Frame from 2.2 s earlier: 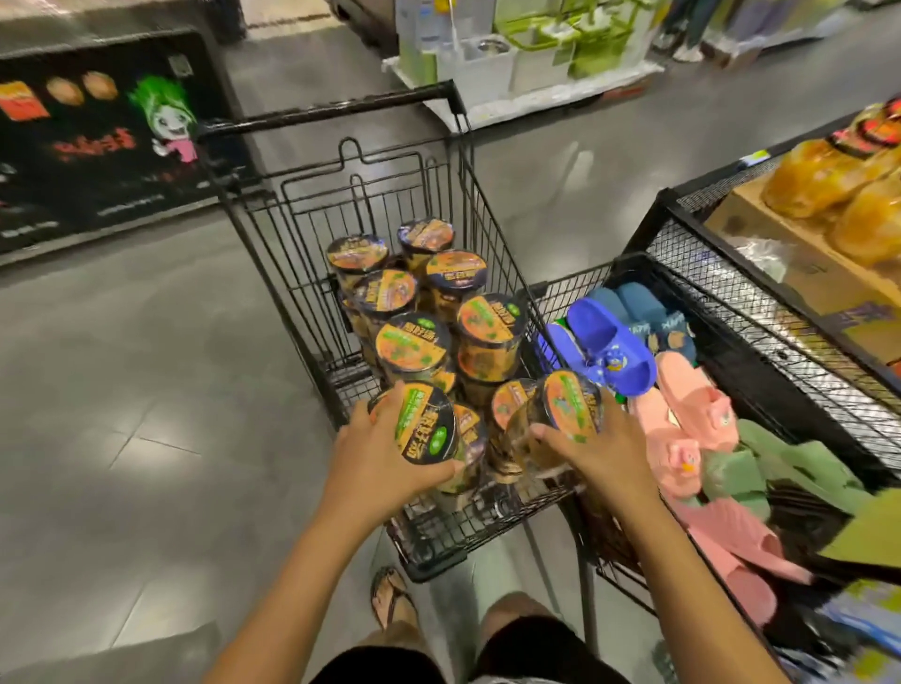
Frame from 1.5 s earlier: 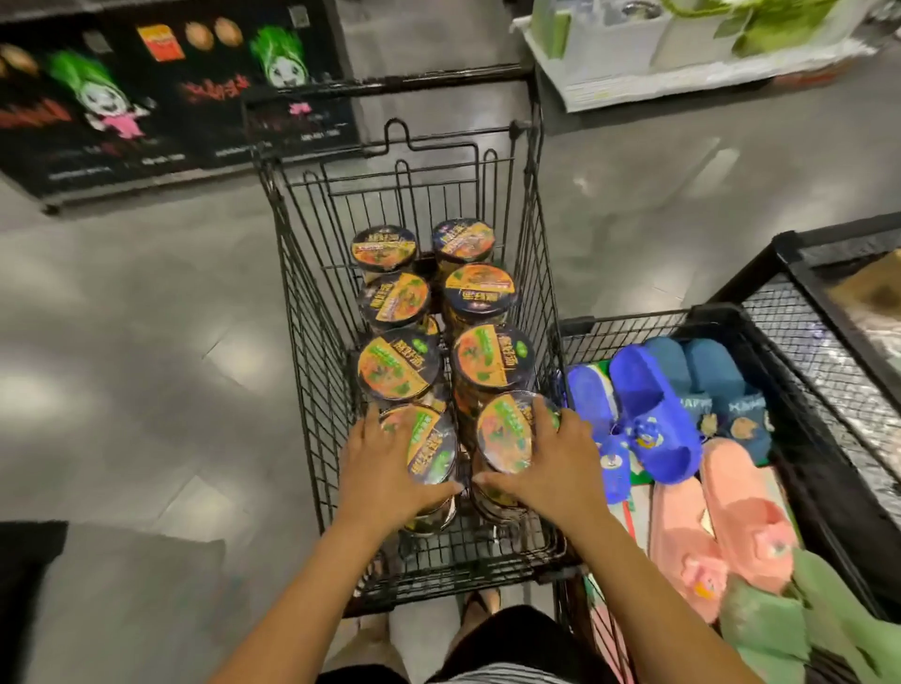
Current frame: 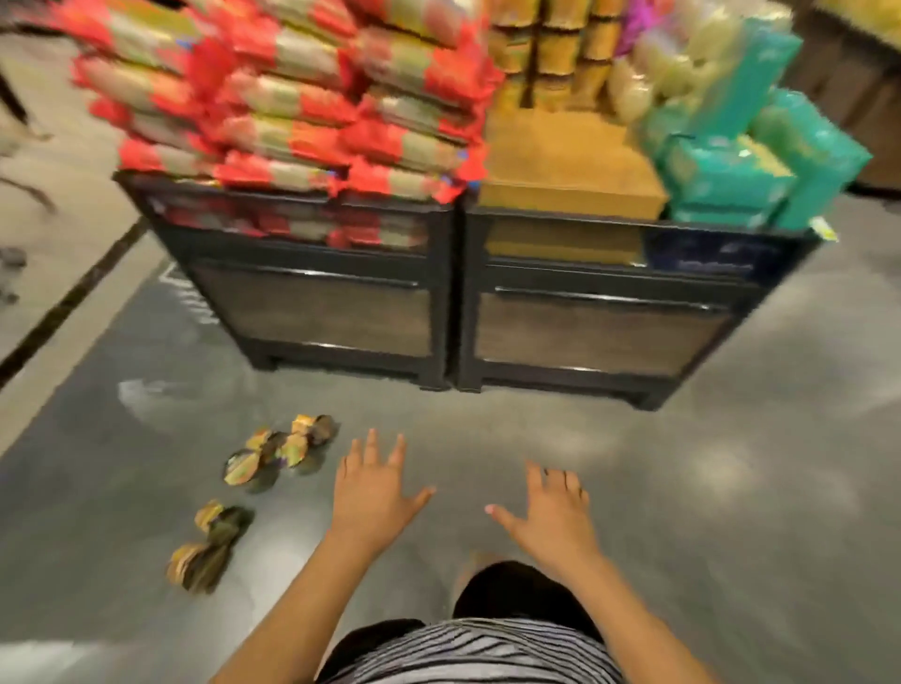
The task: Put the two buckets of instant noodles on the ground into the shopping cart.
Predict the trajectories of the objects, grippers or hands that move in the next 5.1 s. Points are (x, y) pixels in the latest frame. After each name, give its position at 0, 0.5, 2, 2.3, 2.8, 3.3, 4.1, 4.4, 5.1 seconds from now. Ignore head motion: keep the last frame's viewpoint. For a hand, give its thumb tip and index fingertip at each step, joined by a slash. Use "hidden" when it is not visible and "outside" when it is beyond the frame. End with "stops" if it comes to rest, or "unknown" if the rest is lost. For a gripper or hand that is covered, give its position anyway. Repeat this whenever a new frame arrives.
instant noodle bucket with green label: (293, 450) (293, 450) (291, 454) (289, 450) (290, 452) (262, 426) (268, 304) (330, 327) (762, 617)
instant noodle bucket with red label: (314, 429) (314, 429) (310, 426) (310, 422) (311, 423) (299, 378) (326, 270) (410, 328) outside
left hand: (433, 483)/(399, 427) (304, 394)/(256, 379) (309, 457)/(279, 449) (305, 444)/(274, 448) (306, 449)/(276, 446) (284, 423)/(249, 422) (291, 319)/(266, 293) (346, 357)/(342, 301) outside/(796, 586)
right hand: (485, 498)/(529, 453) (351, 384)/(369, 341) (303, 426)/(309, 424) (307, 419)/(315, 411) (316, 442)/(310, 408) (301, 403)/(303, 366) (307, 302)/(354, 281) (373, 360)/(440, 334) outside

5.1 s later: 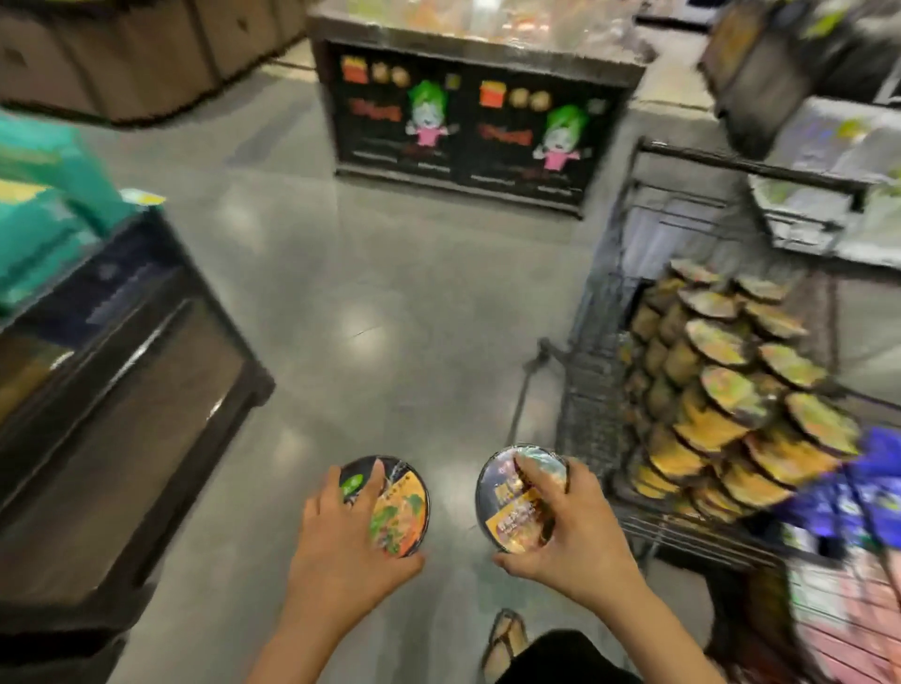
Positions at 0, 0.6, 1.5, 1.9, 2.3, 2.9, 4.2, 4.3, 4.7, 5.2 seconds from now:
instant noodle bucket with green label: (387, 506) (654, 329) (725, 204) (728, 210) (740, 195) hidden hidden hidden hidden hidden
instant noodle bucket with red label: (521, 499) (778, 349) (784, 222) (787, 216) (805, 203) hidden hidden hidden hidden hidden
left hand: (433, 552)/(378, 458) (679, 377)/(644, 304) (734, 234)/(730, 200) (739, 229)/(728, 211) (756, 242)/(744, 227) (789, 591)/(847, 568) unknown
right hand: (494, 565)/(513, 456) (727, 388)/(768, 352) (757, 238)/(810, 239) (761, 228)/(805, 239) (779, 277)/(820, 305) (744, 622)/outside outside outside outside outside

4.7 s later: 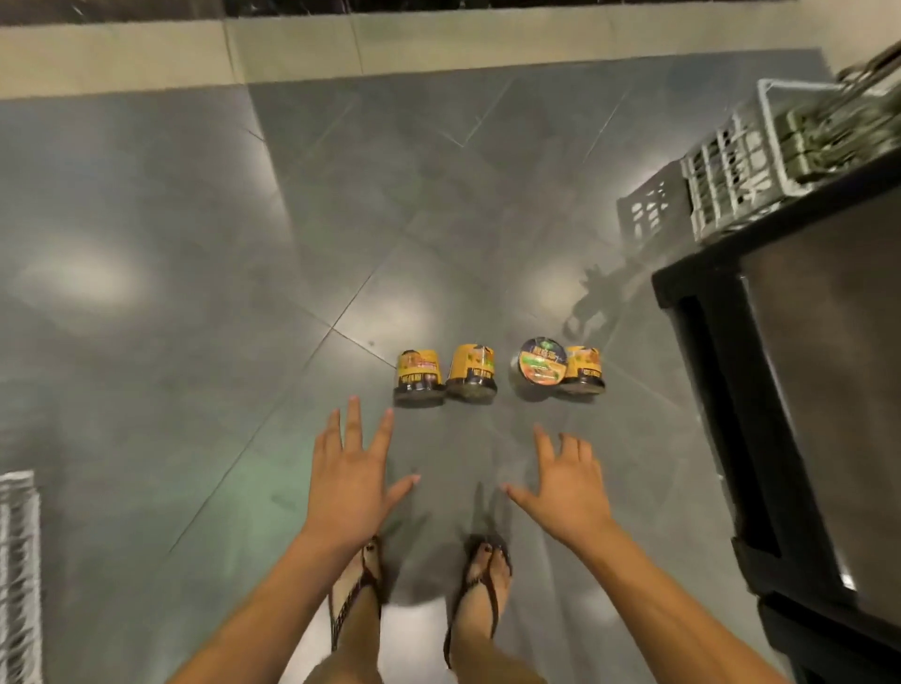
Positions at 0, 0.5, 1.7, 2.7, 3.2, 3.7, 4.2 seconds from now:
instant noodle bucket with red label: (418, 377) (425, 375) (417, 373) (393, 353) (127, 647) hidden hidden
instant noodle bucket with green label: (472, 371) (466, 369) (476, 373) (487, 350) (671, 461) hidden hidden
left hand: (421, 468)/(390, 403) (439, 405)/(436, 362) (439, 393)/(411, 362) (412, 383)/(394, 325) outside/(189, 438) unknown
right hand: (501, 475)/(539, 418) (455, 391)/(466, 343) (466, 376)/(492, 341) (462, 386)/(490, 317) (638, 670)/(661, 333) unknown

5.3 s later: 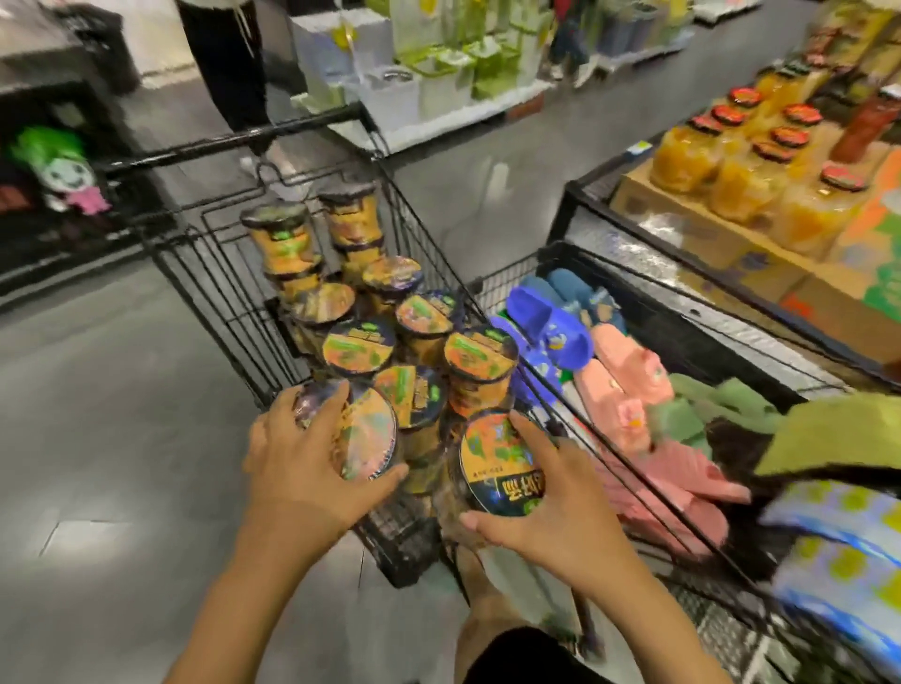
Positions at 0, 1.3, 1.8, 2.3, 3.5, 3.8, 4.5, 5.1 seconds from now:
instant noodle bucket with red label: (349, 430) (316, 234) (300, 228) (294, 252) hidden hidden hidden hidden
instant noodle bucket with green label: (498, 467) (378, 240) (378, 241) (378, 241) hidden hidden hidden hidden
left hand: (402, 466)/(340, 384) (353, 241)/(292, 235) (348, 255)/(299, 238) (414, 363)/(379, 320) unknown
right hand: (466, 527)/(509, 410) (356, 241)/(376, 210) (373, 235)/(416, 220) (432, 370)/(495, 353) unknown

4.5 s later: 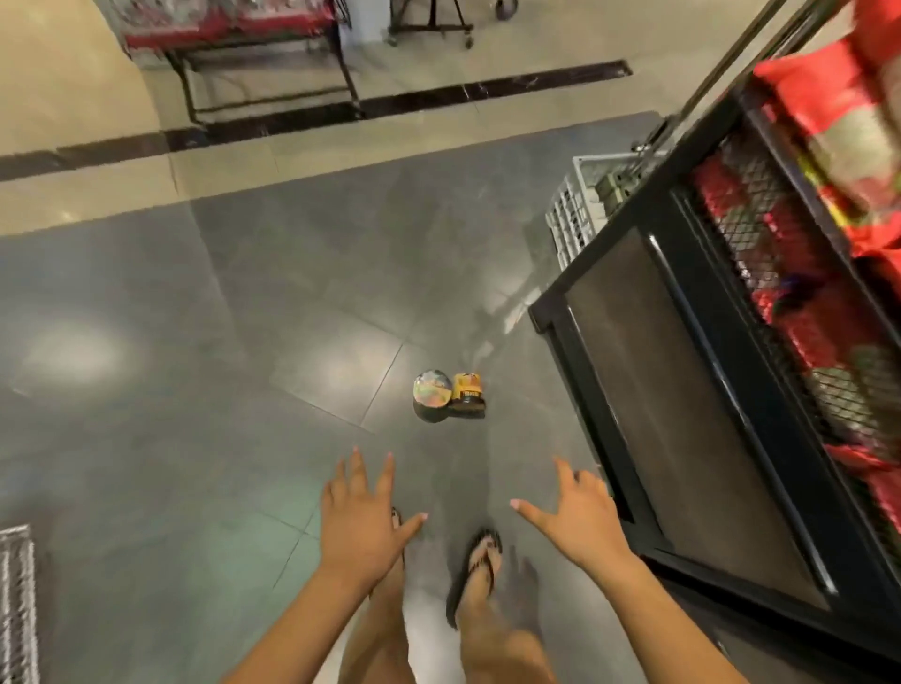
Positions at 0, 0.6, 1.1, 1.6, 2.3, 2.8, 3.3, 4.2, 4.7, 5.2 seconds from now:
instant noodle bucket with green label: (432, 391) (432, 391) (432, 388) (425, 392) (425, 394) (422, 408) (415, 400) (279, 548) outside hidden
instant noodle bucket with red label: (469, 394) (469, 394) (468, 389) (477, 378) (470, 379) (478, 409) (493, 408) (439, 443) outside outside
left hand: (426, 511)/(385, 457) (436, 417)/(418, 385) (444, 408)/(432, 378) (438, 411)/(425, 383) (439, 414)/(427, 380) (439, 421)/(421, 388) (442, 420)/(413, 374) (365, 591)/(241, 508) outside unknown
right hand: (512, 496)/(557, 451) (464, 414)/(477, 376) (461, 401)/(475, 371) (475, 376)/(478, 375) (453, 397)/(476, 360) (459, 426)/(482, 388) (473, 433)/(498, 379) (422, 559)/(420, 387) outside unknown

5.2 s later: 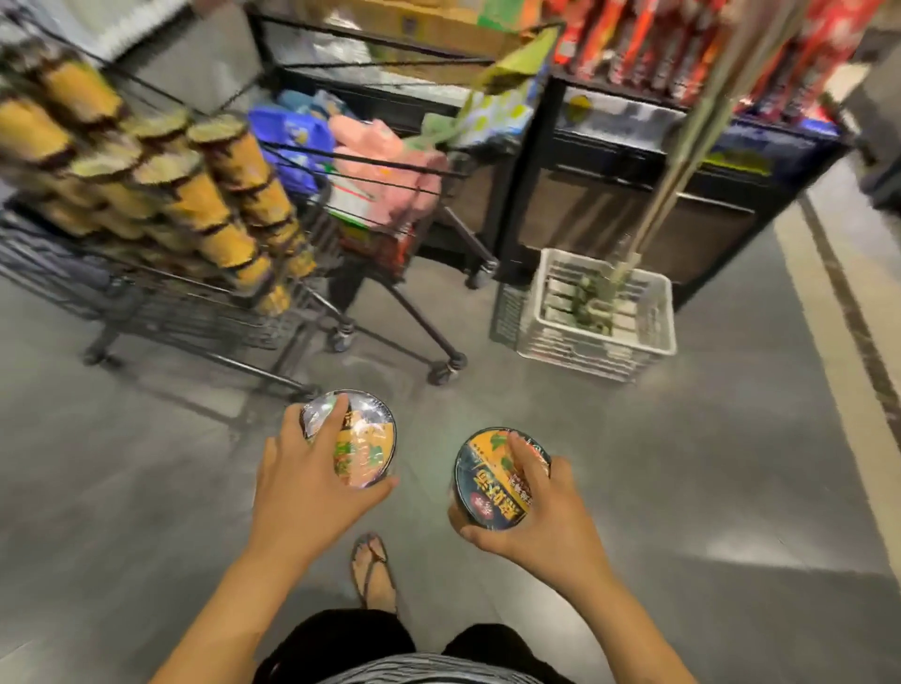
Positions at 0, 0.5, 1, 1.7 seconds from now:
instant noodle bucket with green label: (351, 439) (158, 341) (101, 152) (49, 78)
instant noodle bucket with red label: (498, 479) (311, 319) (211, 118) (121, 53)
left hand: (398, 478)/(342, 396) (215, 353)/(137, 311) (148, 144)/(70, 145) (97, 75)/(18, 66)
right hand: (462, 534)/(508, 430) (296, 369)/(310, 280) (214, 146)/(209, 95) (110, 66)/(116, 37)

